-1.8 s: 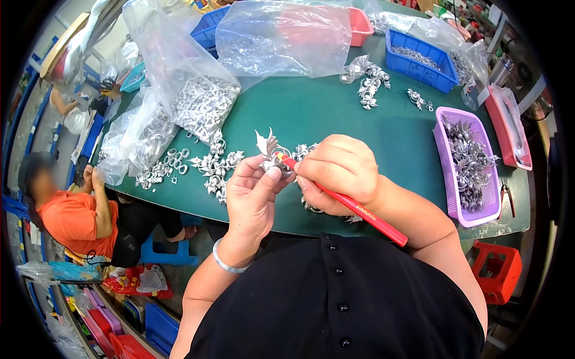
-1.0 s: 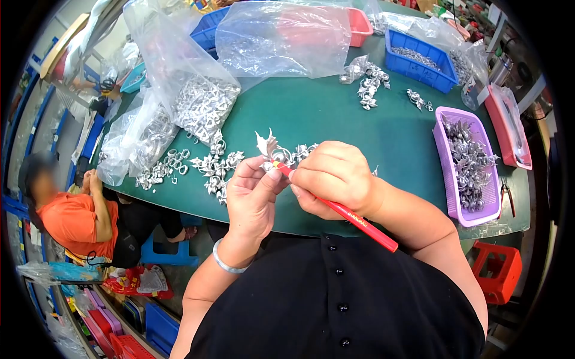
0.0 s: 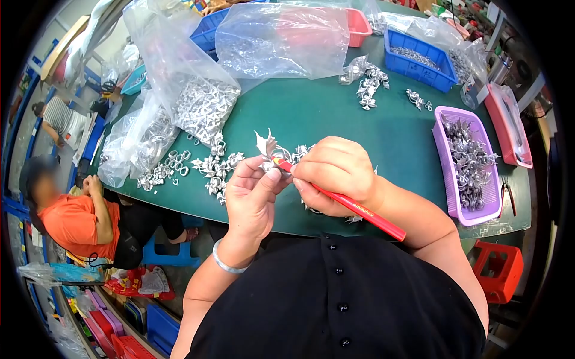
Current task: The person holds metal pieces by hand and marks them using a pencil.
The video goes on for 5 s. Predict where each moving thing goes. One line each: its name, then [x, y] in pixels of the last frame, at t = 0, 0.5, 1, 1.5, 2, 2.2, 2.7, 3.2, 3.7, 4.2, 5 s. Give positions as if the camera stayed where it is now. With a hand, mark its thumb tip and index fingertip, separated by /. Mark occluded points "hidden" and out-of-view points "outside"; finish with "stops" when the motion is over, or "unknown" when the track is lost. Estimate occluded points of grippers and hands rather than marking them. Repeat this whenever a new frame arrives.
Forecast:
red pencil: [341, 198] [351, 188] [361, 166] [335, 157] [341, 157] [347, 153] [337, 173] [325, 181] [330, 174] [339, 167] [371, 168]
silver leaf-shaped metal ornament: [272, 155] [273, 158] [266, 161] [282, 167] [292, 173] [295, 175] [282, 182] [273, 185] [276, 185] [281, 182] [312, 175]
left hand: [273, 171]/[267, 157] [270, 171]/[268, 156] [265, 174]/[262, 157] [279, 180]/[276, 153] [279, 186]/[285, 156] [277, 188]/[285, 155] [268, 183]/[282, 163] [261, 185]/[275, 168] [256, 184]/[274, 170] [258, 182]/[275, 167] [284, 179]/[297, 162]
right hand: [299, 177]/[302, 172] [311, 166]/[313, 161] [319, 146]/[321, 138] [303, 149]/[299, 136] [308, 152]/[303, 141] [312, 151]/[308, 140] [304, 167]/[298, 157] [293, 174]/[287, 163] [297, 167]/[295, 159] [306, 166]/[303, 157] [336, 161]/[335, 151]

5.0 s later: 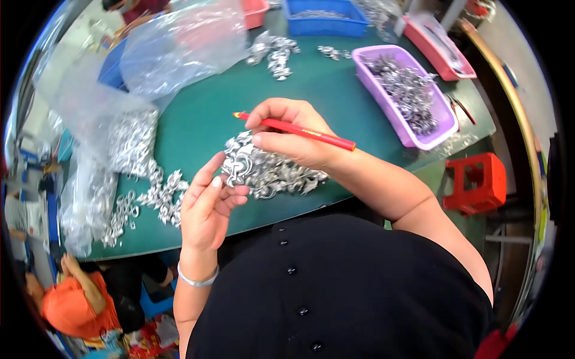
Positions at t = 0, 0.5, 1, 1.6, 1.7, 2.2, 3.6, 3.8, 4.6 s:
red pencil: [296, 130] [429, 69] [292, 67] [293, 71] [292, 67] [225, 145] [254, 109] [255, 109] [248, 113]
silver leaf-shaped metal ornament: [279, 69] [279, 69] [279, 69] [277, 61] [274, 61] [197, 143] [202, 143] [199, 144] [201, 152]
left hand: [216, 179]/[224, 156] [223, 179]/[224, 164] [219, 199]/[220, 184] [219, 198]/[221, 183] [220, 192]/[222, 178] [200, 157]/[215, 143] [183, 162]/[191, 146] [184, 161]/[189, 144] [185, 164]/[191, 153]
right hand: [257, 138]/[252, 129] [415, 53]/[415, 45] [279, 75]/[287, 61] [285, 76]/[288, 63] [280, 75]/[284, 61] [214, 165]/[200, 138] [220, 121]/[218, 117] [218, 122]/[216, 114] [220, 130]/[212, 120]

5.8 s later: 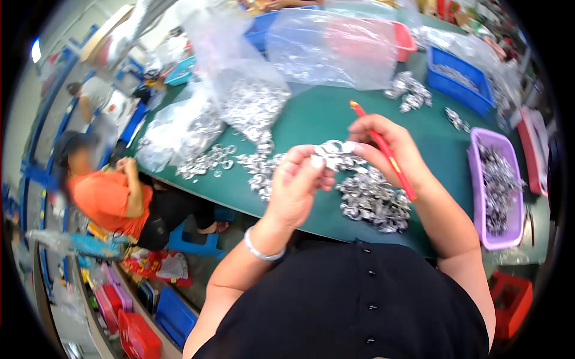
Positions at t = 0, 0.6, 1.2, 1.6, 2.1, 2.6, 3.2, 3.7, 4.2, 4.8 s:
left hand: [316, 158]/[320, 150] [312, 159]/[319, 148] [310, 159]/[319, 151] [309, 159]/[317, 152] [312, 163]/[316, 150] [309, 163]/[315, 145] [310, 163]/[317, 145] [308, 160]/[315, 145] [316, 168]/[311, 143] [320, 175]/[306, 142]

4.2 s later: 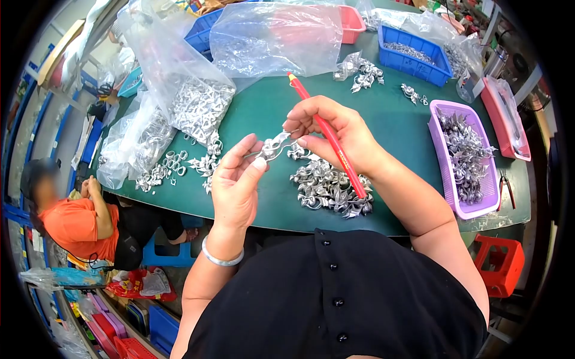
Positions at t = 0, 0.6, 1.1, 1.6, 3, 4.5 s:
red pencil: [330, 134] [330, 136] [331, 133] [330, 131] [332, 139] [328, 148]
silver leaf-shaped metal ornament: [272, 146] [270, 148] [270, 151] [272, 150] [268, 153] [265, 160]
left hand: [259, 162]/[252, 136] [264, 169]/[243, 136] [268, 171]/[240, 134] [270, 170]/[242, 136] [251, 160]/[253, 145] [243, 159]/[247, 145]
right hand: [302, 141]/[292, 117] [299, 143]/[292, 121] [299, 140]/[292, 120] [299, 142]/[290, 122] [298, 148]/[292, 127] [296, 158]/[287, 137]

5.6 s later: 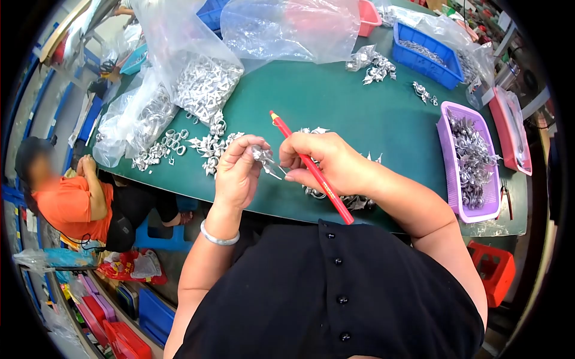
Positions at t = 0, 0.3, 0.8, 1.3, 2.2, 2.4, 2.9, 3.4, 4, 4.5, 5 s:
red pencil: [313, 167] [334, 147] [346, 146] [344, 150] [345, 165] [347, 170] [351, 167] [348, 170] [360, 163] [349, 172] [369, 158]
silver leaf-shaped metal ornament: [267, 161] [268, 164] [275, 168] [278, 170] [282, 173] [284, 174] [281, 171] stops
left hand: [250, 147]/[259, 139] [253, 151]/[261, 144] [262, 153]/[270, 147] [265, 153]/[275, 147] [271, 156]/[282, 151] [274, 155]/[283, 153] [270, 153]/[280, 149] stops
right hand: [293, 177]/[289, 160] [298, 152]/[288, 141] [314, 157]/[307, 153] [312, 163]/[305, 160] [312, 177]/[306, 170] [313, 180]/[308, 173] [315, 174]/[311, 169] [313, 180]/[310, 173] [323, 170]/[318, 165] [314, 181]/[310, 174] [330, 163]/[325, 158]

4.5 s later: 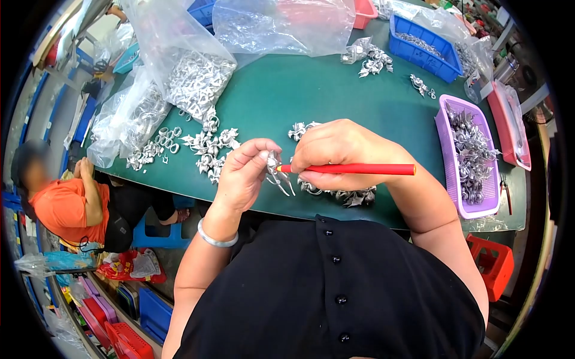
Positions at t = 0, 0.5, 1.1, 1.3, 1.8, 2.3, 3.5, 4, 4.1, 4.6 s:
red pencil: [345, 169] [366, 154] [367, 154] [367, 155] [360, 170] [352, 178] [339, 200] [332, 220] [332, 220] [336, 201]
right hand: [309, 179]/[304, 171] [324, 160]/[319, 155] [325, 160]/[319, 151] [325, 161]/[319, 153] [318, 179]/[311, 171] [309, 186]/[306, 179] [314, 194]/[321, 185] [313, 202]/[317, 193] [312, 201]/[316, 193] [309, 190]/[314, 183]

